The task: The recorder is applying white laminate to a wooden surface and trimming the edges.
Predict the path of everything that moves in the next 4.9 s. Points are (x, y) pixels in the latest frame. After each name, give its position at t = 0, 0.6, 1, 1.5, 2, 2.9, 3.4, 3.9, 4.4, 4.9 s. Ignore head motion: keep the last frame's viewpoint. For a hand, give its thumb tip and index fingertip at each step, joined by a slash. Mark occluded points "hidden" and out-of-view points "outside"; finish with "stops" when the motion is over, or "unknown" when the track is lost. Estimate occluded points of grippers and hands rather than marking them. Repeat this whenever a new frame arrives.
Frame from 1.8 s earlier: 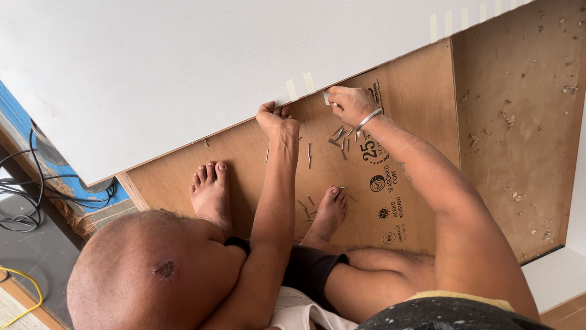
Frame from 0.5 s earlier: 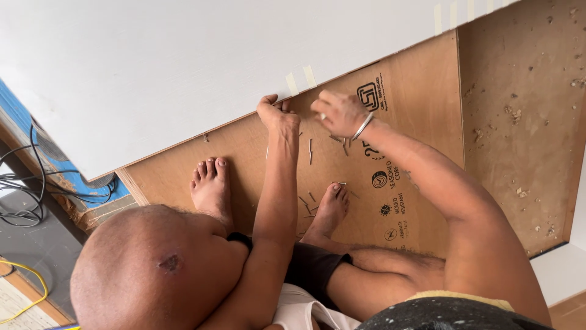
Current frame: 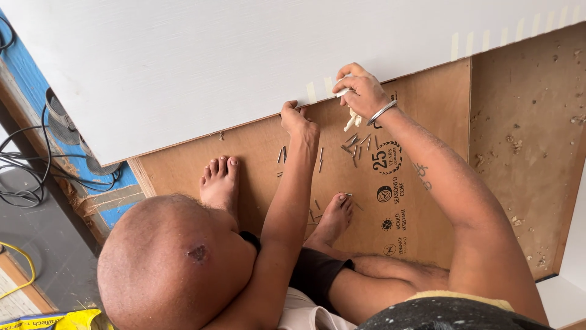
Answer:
small white laminate scrap: (342, 93) (323, 88) (331, 88) (320, 91) (320, 88) (319, 105) (319, 115) (319, 115) (315, 119) (330, 126)
crumpled wad of masking tape: (353, 119) (335, 116) (337, 116) (329, 113) (322, 109) hidden hidden hidden hidden hidden
left hand: (292, 102)/(294, 102) (293, 103)/(296, 102) (294, 102)/(299, 101) (294, 102)/(296, 103) (288, 103)/(288, 113) (290, 101)/(288, 114) (286, 103)/(288, 108) (285, 101)/(292, 101) (285, 103)/(295, 100) (287, 104)/(292, 104)
right hand: (349, 92)/(338, 97) (319, 94)/(331, 89) (322, 92)/(316, 92) (318, 88)/(320, 88) (317, 90)/(319, 86) (319, 85)/(322, 84) (327, 125)/(325, 119) (323, 122)/(322, 116) (319, 124)/(318, 119) (330, 129)/(334, 128)

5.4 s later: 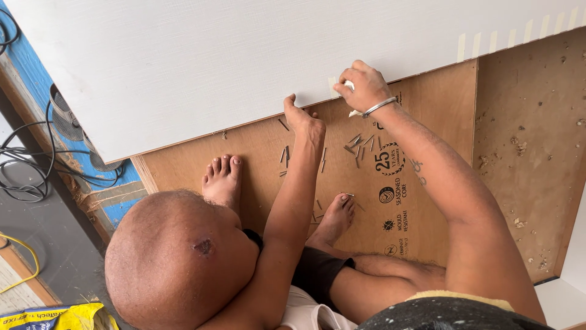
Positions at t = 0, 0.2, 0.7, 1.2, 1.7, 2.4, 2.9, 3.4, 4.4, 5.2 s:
small white laminate scrap: (348, 85) hidden hidden hidden (338, 97) (338, 107) hidden hidden hidden hidden
crumpled wad of masking tape: (354, 114) (347, 104) hidden hidden hidden hidden hidden hidden (402, 113) hidden
left hand: (291, 95)/(300, 98) (292, 95)/(300, 99) (294, 97)/(301, 102) (295, 98)/(300, 102) (295, 98)/(301, 100) (295, 100)/(300, 101) (302, 101)/(302, 100) (302, 102)/(299, 101) (298, 96)/(298, 95) (325, 96)/(327, 100)
right hand: (338, 86)/(340, 79) (331, 84)/(338, 84) (331, 81)/(331, 80) (338, 78)/(332, 80) (348, 100)/(342, 99) (347, 116)/(342, 108) (346, 114)/(335, 105) (339, 117)/(335, 109) (407, 90)/(400, 81) (407, 63)/(401, 50)

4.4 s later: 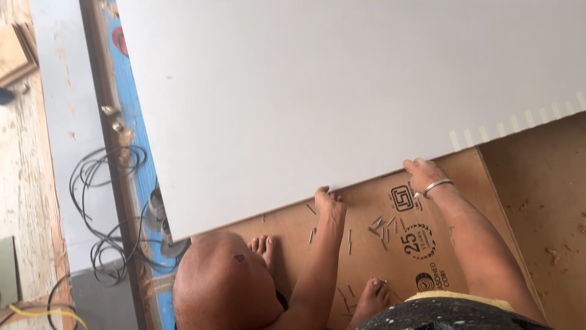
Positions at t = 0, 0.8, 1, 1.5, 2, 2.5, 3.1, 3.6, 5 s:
chisel with blue and red handle: hidden hidden hidden hidden hidden hidden outside (457, 329) (419, 230)
crumpled wad of masking tape: (417, 195) hidden hidden hidden hidden hidden hidden hidden (428, 243)
left hand: (325, 187)/(326, 187) (348, 187)/(351, 190) (354, 183)/(355, 188) (352, 182)/(356, 185) (346, 184)/(356, 184) (359, 189)/(372, 192) (388, 176)/(394, 180) (440, 205)/(446, 207) (407, 233)/(399, 227)
right hand: (415, 176)/(408, 170) (409, 156)/(402, 148) (417, 159)/(420, 156) (443, 168)/(438, 166) (463, 170)/(458, 167) (488, 244)/(495, 245) outside (452, 329)/outside (421, 227)/(421, 233)

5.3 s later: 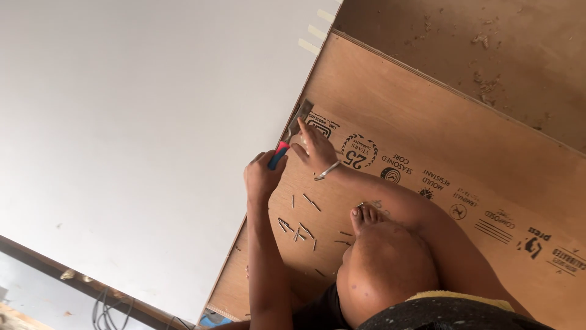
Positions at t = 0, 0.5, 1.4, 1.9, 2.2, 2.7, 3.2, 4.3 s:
chisel with blue and red handle: (288, 138) (281, 130) (287, 120) (284, 117) (288, 112) (310, 130) (316, 139) (321, 136)
crumpled wad of masking tape: (304, 141) (292, 130) (300, 118) (300, 113) (301, 111) (326, 135) hidden (230, 105)
left hand: (287, 158)/(278, 154) (273, 147)/(265, 146) (280, 136)/(273, 135) (277, 135)/(270, 136) (280, 128)/(274, 129) (302, 148)/(296, 146) (315, 163)/(309, 149) (317, 167)/(311, 154)
right hand: (292, 144)/(301, 118) (282, 130)/(293, 105) (292, 120)/(302, 96) (287, 118)/(297, 93) (288, 115)/(298, 91) (314, 130)/(319, 117) (311, 112)/(310, 101) (247, 119)/(246, 119)

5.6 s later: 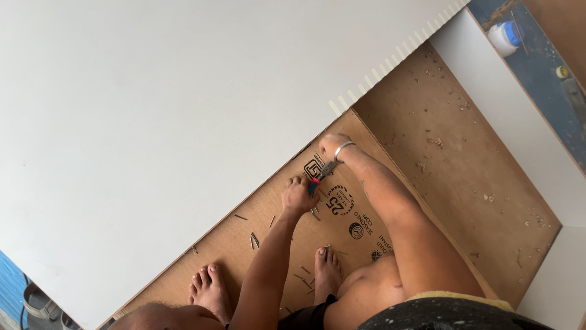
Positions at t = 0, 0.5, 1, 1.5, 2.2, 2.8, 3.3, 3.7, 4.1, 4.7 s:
chisel with blue and red handle: (320, 178) (337, 178) (365, 185) stops
small white laminate scrap: hidden hidden hidden (348, 106) (346, 109) (344, 112) (352, 122) (352, 116) (353, 110) (354, 101)
left hand: (316, 190)/(304, 179) (320, 172)/(318, 167) (288, 156)/(292, 160) (295, 152)/(295, 164) (290, 155)/(293, 159) (290, 157)/(293, 160) (289, 157)/(294, 159) (290, 151)/(295, 155) (292, 150)/(296, 153) (290, 154)/(292, 157)
right hand: (327, 152)/(326, 155) (345, 180)/(347, 176) (367, 144)/(364, 147) (342, 107)/(341, 104) (340, 106)/(340, 108) (348, 109)/(350, 109) (356, 130)/(355, 122) (345, 135)/(344, 126) (333, 145)/(335, 144) (358, 99)/(352, 94)

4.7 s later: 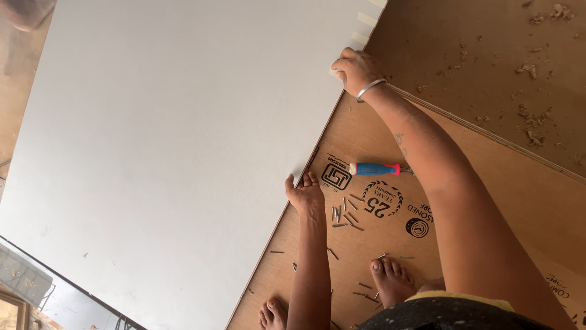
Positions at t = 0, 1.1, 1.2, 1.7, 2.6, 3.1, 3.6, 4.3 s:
small white laminate scrap: (339, 74) (339, 74) (337, 73) (338, 75) (358, 84) (370, 81) (382, 78) (355, 53)
left hand: (289, 176)/(297, 173) (295, 181)/(300, 178) (294, 182)/(301, 177) (296, 183)/(302, 179) (292, 184)/(299, 179) (290, 184)/(300, 179) (291, 182)/(301, 177) (301, 154)/(303, 151)
right hand: (343, 69)/(333, 67) (339, 69)/(339, 69) (339, 70)/(341, 70) (340, 67)/(339, 65) (369, 85)/(364, 85) (361, 104)/(354, 102) (374, 81)/(378, 82) (355, 52)/(354, 50)

